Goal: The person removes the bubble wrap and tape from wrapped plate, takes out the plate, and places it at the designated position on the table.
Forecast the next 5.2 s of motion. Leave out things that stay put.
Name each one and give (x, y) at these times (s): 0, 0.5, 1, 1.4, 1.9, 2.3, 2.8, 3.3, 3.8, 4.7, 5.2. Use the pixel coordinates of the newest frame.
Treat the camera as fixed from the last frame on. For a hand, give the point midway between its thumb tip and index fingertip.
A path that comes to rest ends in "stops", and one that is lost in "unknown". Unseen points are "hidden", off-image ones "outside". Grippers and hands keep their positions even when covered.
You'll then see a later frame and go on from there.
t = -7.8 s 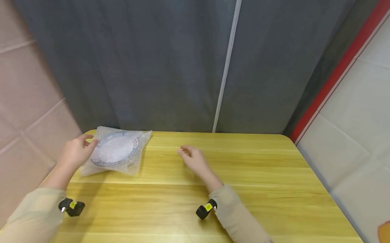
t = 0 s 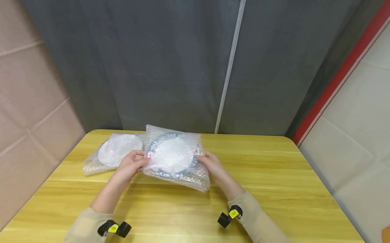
white plate with dark blue lettered rim: hidden (184, 155) (196, 157) (201, 159) (204, 162) stops
clear bubble wrap sheet: hidden (188, 158) (199, 160) (204, 162) (207, 165) (206, 166) (206, 167) (206, 167) stops

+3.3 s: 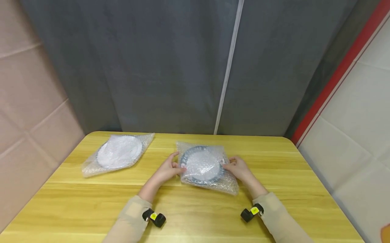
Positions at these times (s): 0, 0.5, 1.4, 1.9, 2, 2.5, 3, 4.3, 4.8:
clear bubble wrap sheet: (205, 167) (205, 167) (203, 166) (203, 165) (203, 166) (203, 165) (203, 164) (205, 159) (206, 157)
right hand: (226, 164) (226, 161) (208, 178) (204, 182) (204, 183) (205, 185) (206, 186) (209, 179) (209, 178)

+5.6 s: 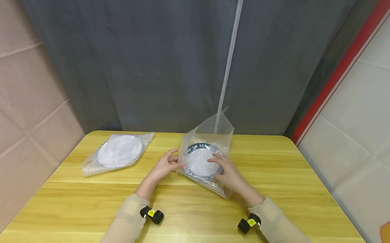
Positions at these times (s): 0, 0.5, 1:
left hand: (180, 157) (176, 155) (173, 152)

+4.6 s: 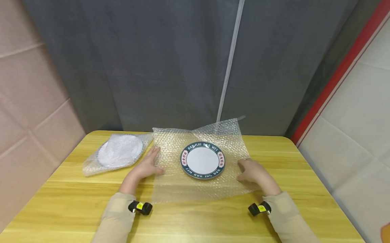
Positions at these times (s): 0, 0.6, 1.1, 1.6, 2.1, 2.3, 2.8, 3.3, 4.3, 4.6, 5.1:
white plate with dark blue lettered rim: (202, 161) (202, 161) (202, 161) (202, 161) (202, 161) (203, 160) (202, 160) (203, 160) (205, 160) (207, 158) (213, 153)
left hand: (160, 160) (164, 164) (165, 169) unknown
right hand: (239, 171) (238, 172) (236, 173) (227, 167) (222, 165) (222, 165) (220, 168) (220, 168) (223, 168) (225, 166) (229, 162)

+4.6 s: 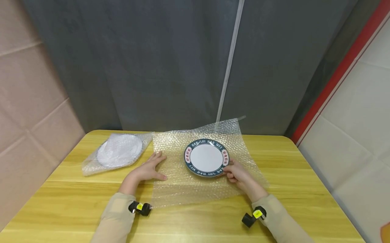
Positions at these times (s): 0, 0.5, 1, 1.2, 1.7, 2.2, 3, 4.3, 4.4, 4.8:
white plate with dark blue lettered rim: (207, 158) (212, 153) (219, 150) (223, 149) (233, 146) (241, 145) (253, 144) (271, 148) stops
right hand: (225, 166) (229, 162) (236, 160) (240, 159) (250, 156) (258, 155) (269, 155) (287, 162) (288, 162) (290, 164)

